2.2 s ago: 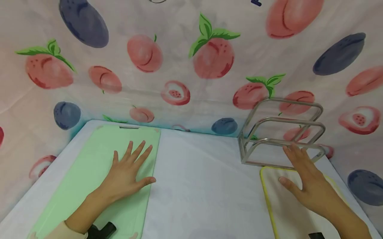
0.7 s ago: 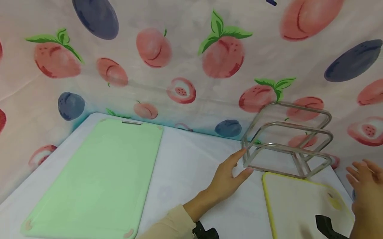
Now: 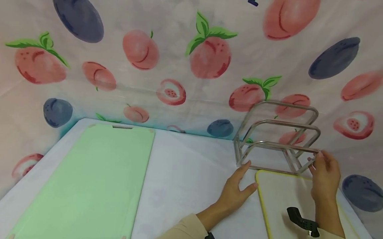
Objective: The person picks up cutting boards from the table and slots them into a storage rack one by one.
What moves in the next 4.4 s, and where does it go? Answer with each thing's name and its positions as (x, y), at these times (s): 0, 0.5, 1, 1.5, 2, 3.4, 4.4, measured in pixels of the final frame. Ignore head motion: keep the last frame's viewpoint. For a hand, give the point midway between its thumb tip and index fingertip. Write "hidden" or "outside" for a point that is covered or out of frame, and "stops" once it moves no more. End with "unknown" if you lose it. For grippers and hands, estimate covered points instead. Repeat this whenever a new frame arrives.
metal wire storage rack: (278, 137) (278, 137) (273, 138) (274, 138) (267, 137) (251, 135) (242, 134)
left hand: (254, 171) (258, 170) (242, 158) (245, 160) (239, 160) (222, 154) (212, 153)
right hand: (320, 152) (311, 159) (304, 161) (303, 161) (295, 160) (279, 160) (270, 159)

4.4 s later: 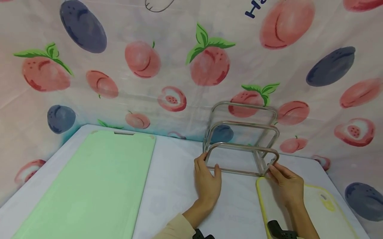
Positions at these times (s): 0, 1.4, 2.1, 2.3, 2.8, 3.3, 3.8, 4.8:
metal wire storage rack: (242, 139) (230, 137) (227, 137) (225, 137) (221, 137) (221, 137) (217, 136) (212, 139)
left hand: (213, 158) (196, 161) (194, 158) (191, 157) (186, 155) (185, 154) (183, 154) (176, 150)
right hand: (271, 164) (261, 163) (260, 161) (259, 162) (254, 163) (252, 165) (251, 163) (240, 167)

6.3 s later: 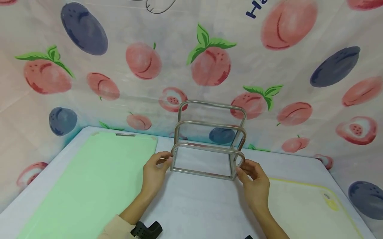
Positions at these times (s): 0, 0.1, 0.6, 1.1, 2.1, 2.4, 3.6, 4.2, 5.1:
left hand: (173, 157) (174, 157) (174, 158) (175, 155) (175, 151) (176, 151) (168, 158) (126, 167) (87, 163)
right hand: (240, 166) (240, 165) (240, 165) (238, 160) (237, 157) (238, 156) (246, 154) (214, 158) (169, 166)

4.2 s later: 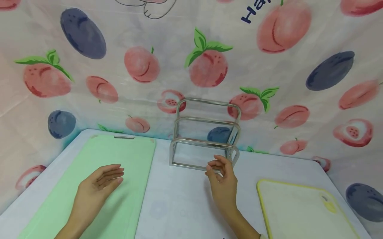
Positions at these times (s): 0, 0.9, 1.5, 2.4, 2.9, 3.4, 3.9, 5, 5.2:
light green cutting board: (95, 189) (95, 189) (95, 189) (95, 189) (95, 189) (95, 189) (99, 184) (104, 174) (103, 172)
left hand: (124, 170) (85, 166) (76, 165) (69, 168) (71, 170) (73, 171) (73, 168) (70, 160) (66, 158)
right hand: (211, 161) (166, 169) (158, 173) (146, 180) (146, 177) (149, 173) (147, 173) (152, 164) (151, 163)

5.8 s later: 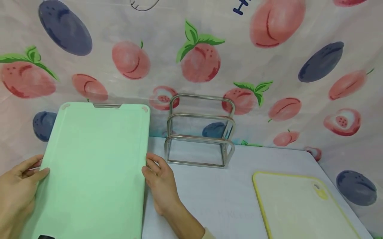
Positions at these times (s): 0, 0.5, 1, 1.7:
light green cutting board: (93, 167) (91, 163) (89, 159) (86, 156)
left hand: (50, 159) (45, 155) (40, 152) (34, 150)

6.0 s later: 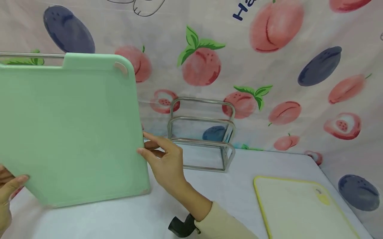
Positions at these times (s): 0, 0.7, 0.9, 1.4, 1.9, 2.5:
light green cutting board: (73, 136) (74, 104) (78, 98) (86, 81) (98, 72) (116, 77)
right hand: (141, 141) (143, 112) (147, 108) (153, 90) (161, 82) (174, 86)

